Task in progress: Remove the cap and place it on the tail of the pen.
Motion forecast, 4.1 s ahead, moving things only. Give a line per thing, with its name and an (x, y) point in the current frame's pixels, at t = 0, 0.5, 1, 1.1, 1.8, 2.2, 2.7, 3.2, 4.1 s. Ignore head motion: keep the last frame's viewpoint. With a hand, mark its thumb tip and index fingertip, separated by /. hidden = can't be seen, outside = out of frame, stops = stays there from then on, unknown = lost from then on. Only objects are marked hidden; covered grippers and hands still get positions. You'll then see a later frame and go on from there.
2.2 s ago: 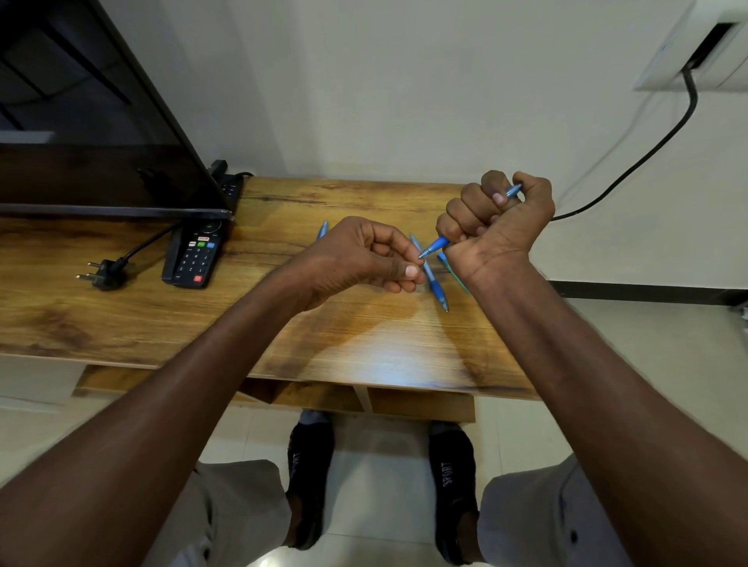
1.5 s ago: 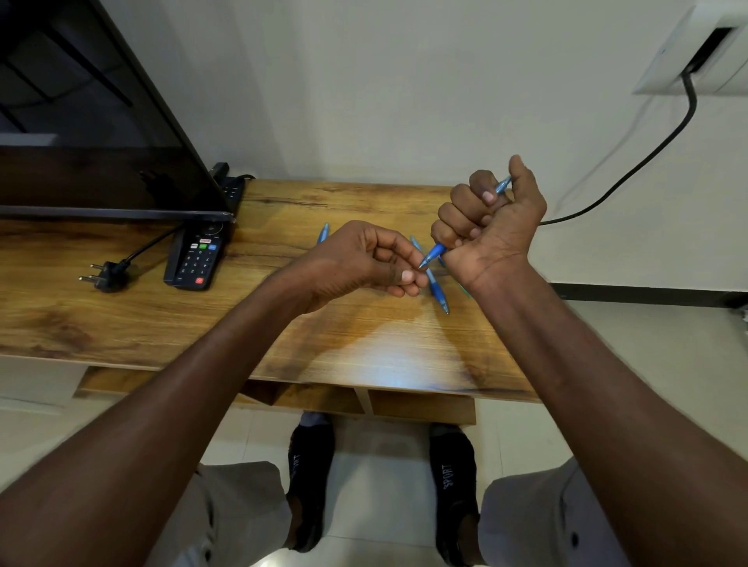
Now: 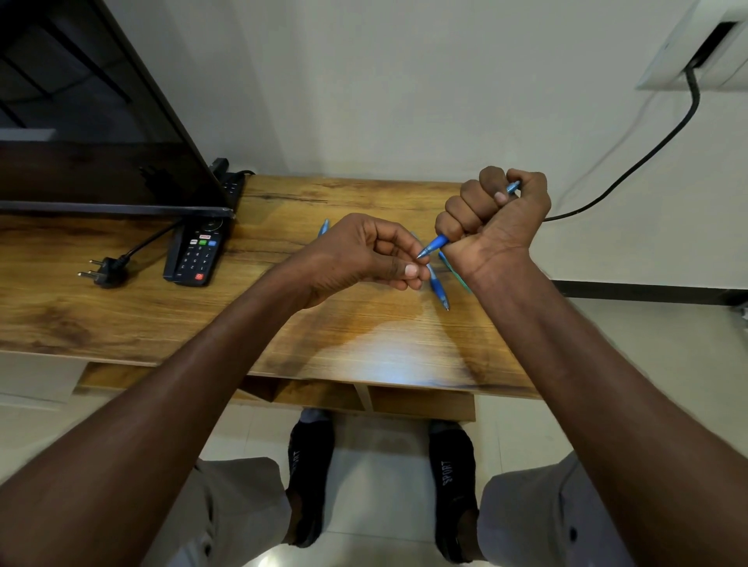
blue mechanical pencil: (467, 220) (468, 220) (469, 222) (471, 222) (453, 218) (385, 217) (342, 249) (319, 254) (336, 235)
left hand: (411, 275)/(418, 262) (411, 278)/(418, 264) (410, 279)/(420, 265) (411, 279)/(420, 265) (410, 259)/(412, 268) (367, 261)/(362, 269) (319, 267)/(309, 272) (294, 260)/(295, 256) (404, 258)/(402, 255)
right hand: (502, 175)/(500, 205) (509, 168)/(495, 205) (501, 175)/(497, 206) (501, 175)/(498, 207) (491, 159)/(456, 192) (378, 214)/(378, 208) (346, 240)/(358, 236) (335, 244)/(343, 244) (454, 245)/(453, 251)

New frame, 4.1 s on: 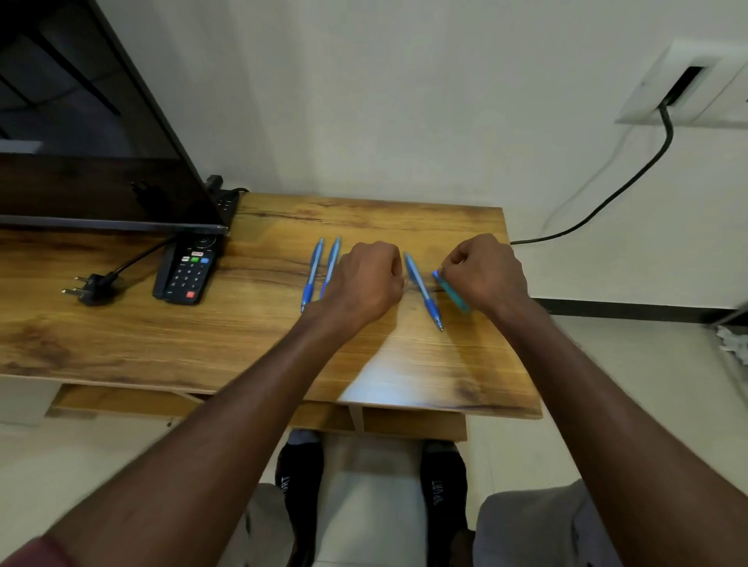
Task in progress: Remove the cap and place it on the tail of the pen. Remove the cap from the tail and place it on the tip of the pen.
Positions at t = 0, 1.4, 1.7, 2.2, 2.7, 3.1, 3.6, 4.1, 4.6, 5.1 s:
blue mechanical pencil: (424, 292) (415, 267) (392, 225) (402, 232) (398, 243) (370, 270) (350, 273) (325, 268) (339, 260) (345, 259)
tiny light blue pencil end cap: (408, 256) (392, 234) (395, 216) (404, 228) (406, 234) hidden hidden hidden (385, 269) (385, 269)
left hand: (399, 278)/(396, 275) (397, 239)/(400, 260) (383, 228)/(396, 237) (396, 239)/(408, 233) (392, 246)/(407, 233) (389, 241)/(405, 239) (376, 247)/(383, 242) (360, 249)/(363, 244) (356, 237)/(368, 239) (366, 241)/(370, 233)
right hand: (447, 265)/(446, 271) (404, 252)/(406, 248) (415, 225)/(409, 226) (407, 225)/(407, 226) (410, 226)/(410, 228) (413, 223)/(411, 223) (395, 259)/(398, 262) (387, 263)/(388, 261) (419, 230)/(410, 219) (393, 232)/(381, 229)

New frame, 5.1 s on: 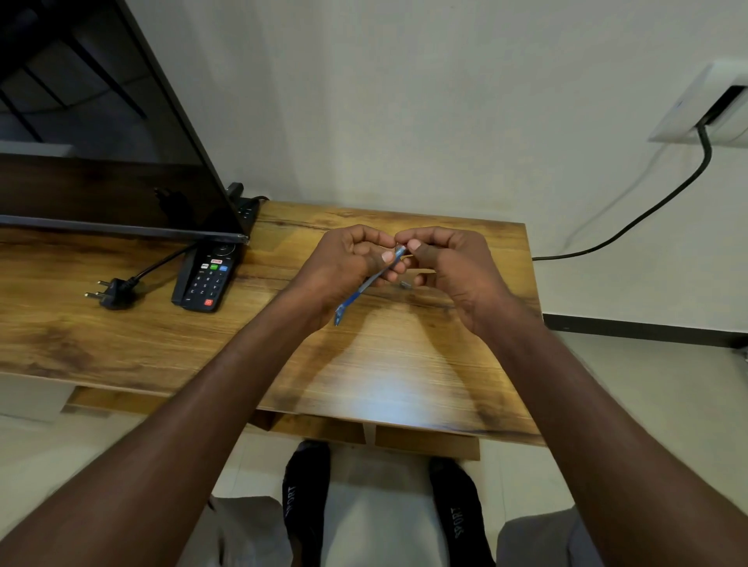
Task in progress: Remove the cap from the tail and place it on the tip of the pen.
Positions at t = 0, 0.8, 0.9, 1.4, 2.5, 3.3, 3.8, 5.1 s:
blue mechanical pencil: (370, 281) (369, 279) (369, 286) (391, 331) stops
teal pencil lead case: hidden hidden hidden (476, 313) (444, 290) (421, 264) (456, 255) (467, 249)
small blue lead case cap: hidden hidden hidden (458, 292) hidden (402, 260) hidden (454, 301)
left hand: (386, 256)/(390, 248) (382, 254)/(389, 253) (381, 260)/(385, 259) (415, 298)/(411, 291) (418, 265)/(412, 270) (396, 257)/(398, 260) (440, 292)/(440, 293) (429, 259)/(445, 265)
right hand: (414, 248)/(402, 244) (414, 244)/(407, 243) (426, 241)/(418, 240) (457, 299)/(465, 288) (430, 275)/(423, 270) (428, 262)/(420, 260) (462, 253)/(455, 250) (452, 244)/(454, 236)

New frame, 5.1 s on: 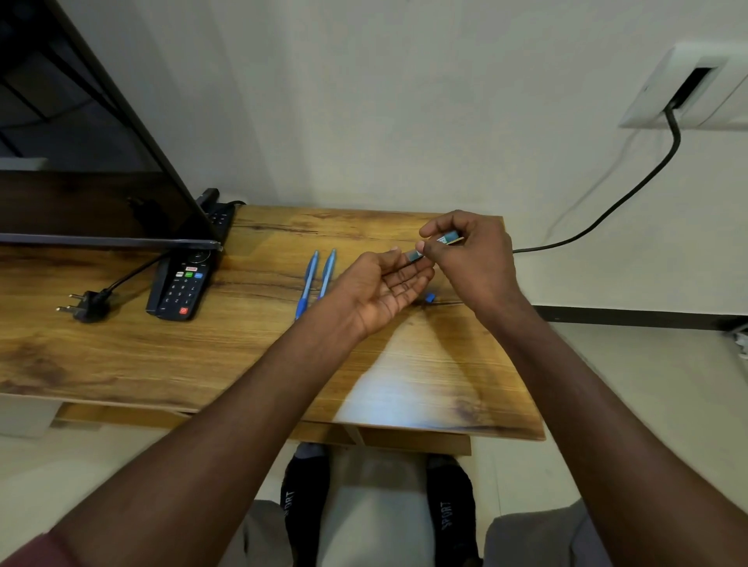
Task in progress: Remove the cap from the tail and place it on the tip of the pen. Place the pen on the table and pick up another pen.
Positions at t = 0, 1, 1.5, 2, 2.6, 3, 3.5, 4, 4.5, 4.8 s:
blue mechanical pencil: (358, 332) (358, 332) (358, 332) (358, 332) (358, 332) (380, 307) (383, 313) (369, 321) (374, 305) (372, 296)
teal pencil lead case: (434, 246) (464, 293) (463, 311) (460, 310) stops
thin pencil lead: hidden hidden hidden (399, 262) (421, 262) (436, 262) (441, 262) (440, 262) hidden hidden
left hand: (403, 257)/(419, 262) (395, 256)/(389, 254) (406, 273)/(398, 264) (392, 251)/(384, 246) (379, 243)/(378, 256) (387, 309)/(374, 293) (397, 297)/(383, 294) (392, 305)/(382, 296) (398, 281)/(385, 274) (395, 273)/(390, 263)
right hand: (424, 241)/(425, 233) (468, 277)/(474, 279) (449, 271)/(445, 274) (399, 267)/(405, 260) (412, 246)/(413, 245) (415, 247)/(413, 245) (423, 244)/(420, 241) (421, 249)/(423, 244) (423, 247)/(438, 225) (425, 246)/(442, 217)

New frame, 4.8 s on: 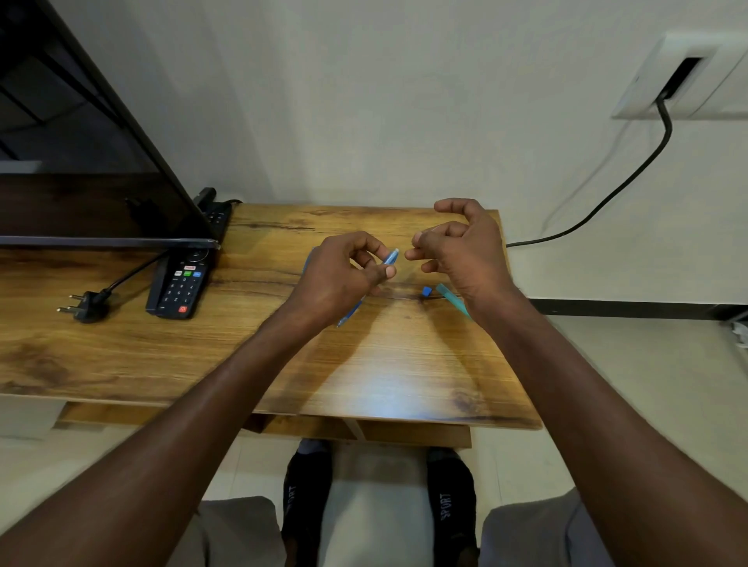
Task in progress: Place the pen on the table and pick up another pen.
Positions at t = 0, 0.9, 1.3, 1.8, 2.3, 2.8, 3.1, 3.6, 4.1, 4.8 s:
blue mechanical pencil: (368, 289) (371, 288) (371, 289) (371, 290) (373, 291) (377, 290) (367, 287) (348, 300) (355, 307) (352, 323)
left hand: (392, 268)/(386, 258) (392, 270)/(388, 260) (392, 272)/(388, 261) (392, 273)/(387, 264) (393, 269)/(387, 261) (397, 267)/(390, 260) (381, 261)/(375, 257) (367, 270)/(357, 264) (378, 280)/(367, 274) (374, 292)/(360, 290)
right hand: (421, 240)/(437, 211) (420, 238)/(438, 208) (416, 241)/(433, 211) (406, 248)/(407, 230) (418, 237)/(400, 227) (414, 238)/(407, 229) (428, 245)/(418, 236) (392, 268)/(390, 256) (414, 268)/(413, 264) (394, 275)/(385, 263)

